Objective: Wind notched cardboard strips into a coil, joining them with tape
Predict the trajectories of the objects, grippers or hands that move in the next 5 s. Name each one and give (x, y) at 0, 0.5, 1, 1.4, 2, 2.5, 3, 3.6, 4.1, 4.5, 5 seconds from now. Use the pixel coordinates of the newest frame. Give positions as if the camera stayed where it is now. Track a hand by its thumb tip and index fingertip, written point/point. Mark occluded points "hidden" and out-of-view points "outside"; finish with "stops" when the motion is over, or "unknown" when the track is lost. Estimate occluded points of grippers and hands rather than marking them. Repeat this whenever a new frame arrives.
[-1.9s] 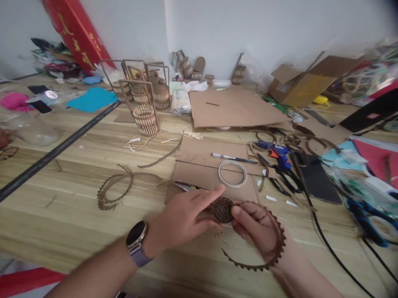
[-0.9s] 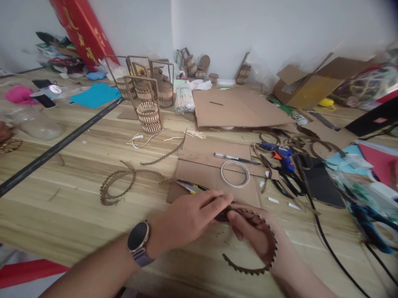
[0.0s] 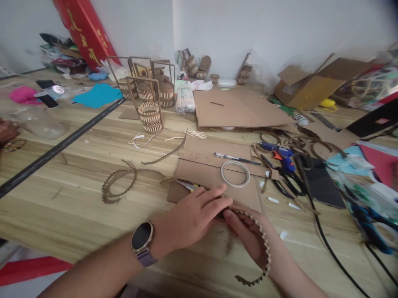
notched cardboard strip coil: (221, 209) (218, 205) (222, 207) (225, 208) (223, 212) (215, 208) (215, 221) (212, 204) (215, 211) (215, 217) (218, 211)
thin white tape roll: (236, 174) (236, 174) (236, 174) (236, 174) (236, 174) (234, 173) (217, 185) (207, 172) (212, 177) (214, 180) (237, 177)
small white tape piece: hidden hidden hidden hidden hidden hidden hidden hidden hidden (269, 173) (239, 167)
left hand: (215, 212)/(231, 200) (214, 212)/(228, 206) (217, 211)/(227, 195) (219, 215)/(231, 198) (219, 218)/(231, 203) (222, 220)/(230, 201) (220, 241)/(229, 215) (216, 215)/(222, 195) (218, 221)/(226, 203) (224, 232)/(230, 210) (223, 225)/(229, 203)
right hand: (221, 209)/(217, 218) (220, 211)/(210, 210) (222, 210)/(218, 218) (220, 211)/(215, 218) (216, 217)/(211, 220) (236, 184)/(232, 181) (236, 194)/(229, 184) (251, 185)/(247, 176) (237, 192)/(233, 191) (270, 178)/(267, 177) (245, 189)/(233, 171)

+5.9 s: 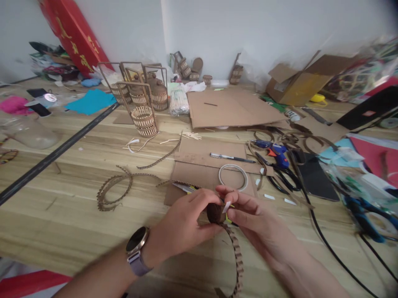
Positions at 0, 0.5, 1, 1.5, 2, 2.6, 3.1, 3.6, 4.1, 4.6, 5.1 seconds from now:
notched cardboard strip coil: (216, 213) (217, 218) (220, 218) (221, 221) (222, 220) (215, 209) (218, 210) (218, 212) (216, 208) (219, 212) (219, 214)
small white tape piece: (226, 207) (225, 206) (225, 208) hidden hidden (219, 203) hidden hidden hidden hidden hidden
left hand: (222, 227)/(224, 211) (222, 229)/(224, 213) (222, 226)/(217, 226) (219, 225)/(218, 233) (220, 225)/(223, 227) (211, 210)/(220, 195) (215, 211)/(223, 194) (216, 212)/(221, 196) (213, 208)/(219, 192) (213, 210)/(219, 195) (215, 212)/(225, 198)
right hand: (225, 210)/(226, 206) (221, 208)/(225, 208) (223, 205)/(223, 209) (223, 208)/(220, 193) (224, 205)/(219, 199) (224, 206)/(222, 209) (225, 202)/(223, 208) (224, 203)/(222, 210) (226, 204)/(219, 205) (226, 204)/(224, 210) (229, 207)/(228, 217)

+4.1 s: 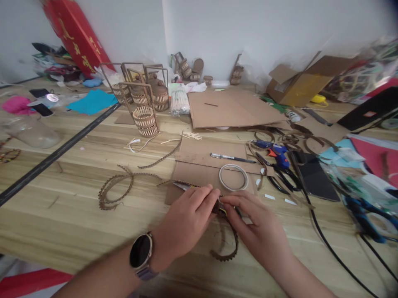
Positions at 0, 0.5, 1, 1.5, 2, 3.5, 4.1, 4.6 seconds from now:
notched cardboard strip coil: (216, 208) (219, 212) (219, 214) (215, 213) (212, 209) (219, 217) (219, 216) (222, 222)
left hand: (214, 207)/(219, 192) (213, 209)/(220, 195) (216, 212)/(225, 197) (213, 217)/(226, 200) (212, 214)/(219, 195) (216, 221)/(223, 219) (218, 228)/(218, 217) (221, 225)/(222, 232)
right hand: (227, 203)/(220, 204) (227, 203)/(224, 210) (229, 206)/(228, 216) (257, 181)/(256, 184) (269, 175)/(260, 175) (227, 211)/(229, 213) (231, 214)/(231, 214) (227, 215)/(235, 214)

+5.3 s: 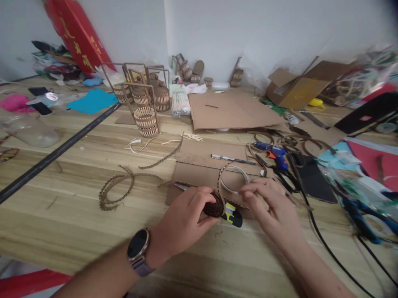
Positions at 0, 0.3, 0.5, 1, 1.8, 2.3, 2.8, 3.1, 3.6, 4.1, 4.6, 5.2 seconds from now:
notched cardboard strip coil: (214, 205) (218, 208) (221, 209) (217, 204) (218, 204) (218, 208) (218, 204) (217, 206) (215, 205) (213, 205) (212, 204) (216, 228)
thin white tape roll: (234, 179) (234, 179) (234, 179) (234, 179) (234, 179) (234, 179) (234, 179) (234, 179) (234, 179) (234, 179) (234, 179) (222, 189)
left hand: (215, 213)/(216, 205) (215, 212)/(219, 207) (217, 216)/(219, 216) (214, 209)/(216, 186) (209, 207)/(224, 186) (204, 208)/(222, 195) (215, 214)/(218, 186) (210, 212)/(219, 193) (211, 210)/(224, 192) (213, 212)/(223, 196) (220, 216)/(221, 186) (223, 252)/(229, 215)
right hand: (244, 192)/(242, 199) (226, 201)/(224, 209) (224, 204)/(232, 221) (225, 201)/(230, 217) (226, 200)/(235, 220) (226, 203)/(238, 222) (226, 201)/(234, 219) (221, 207)/(228, 222) (222, 204)/(215, 207) (219, 210)/(214, 206) (236, 192)/(231, 188) (239, 200)/(231, 196)

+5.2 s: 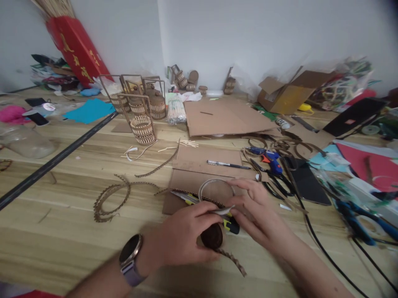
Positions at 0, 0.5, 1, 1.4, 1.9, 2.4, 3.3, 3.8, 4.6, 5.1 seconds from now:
notched cardboard strip coil: (213, 236) (216, 231) (212, 218) (211, 216) (213, 220) (220, 232) (207, 206) (212, 213) stops
thin white tape roll: (217, 195) (216, 188) (206, 179) (202, 179) (205, 182) (211, 191) (224, 181) stops
left hand: (220, 261)/(225, 221) (229, 261)/(227, 215) (218, 234)/(218, 202) (214, 226)/(215, 199) (218, 237)/(218, 203) (230, 256)/(227, 219) (222, 219)/(216, 198) (223, 227)/(225, 202) (227, 235)/(226, 205) (225, 230)/(226, 202)
right hand: (234, 206)/(226, 203) (238, 201)/(234, 180) (237, 200)/(234, 200) (235, 195)/(227, 189) (231, 205)/(220, 199) (237, 193)/(234, 198) (232, 213)/(244, 174) (226, 210)/(237, 179) (225, 214)/(239, 185) (243, 207)/(235, 204)

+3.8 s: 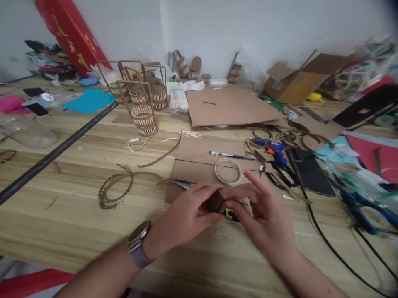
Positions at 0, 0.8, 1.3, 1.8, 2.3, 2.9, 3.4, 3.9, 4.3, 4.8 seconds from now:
small white tape piece: hidden hidden (238, 194) (230, 201) (228, 200) (226, 196) (228, 202) (227, 206) (222, 196) (220, 193)
left hand: (226, 216)/(228, 191) (231, 223)/(229, 194) (229, 218)/(229, 191) (230, 218)/(227, 190) (231, 218)/(227, 190) (229, 219)/(225, 190) (229, 224)/(226, 194) (227, 220)/(224, 191) (220, 213)/(220, 187) (217, 208)/(219, 186)
right hand: (230, 199)/(242, 168) (229, 203)/(245, 174) (248, 196)/(239, 193) (233, 197)/(231, 197) (230, 200)/(230, 196) (225, 201)/(227, 196) (227, 208)/(232, 190) (222, 213)/(218, 201) (236, 196)/(231, 194) (226, 203)/(221, 204)

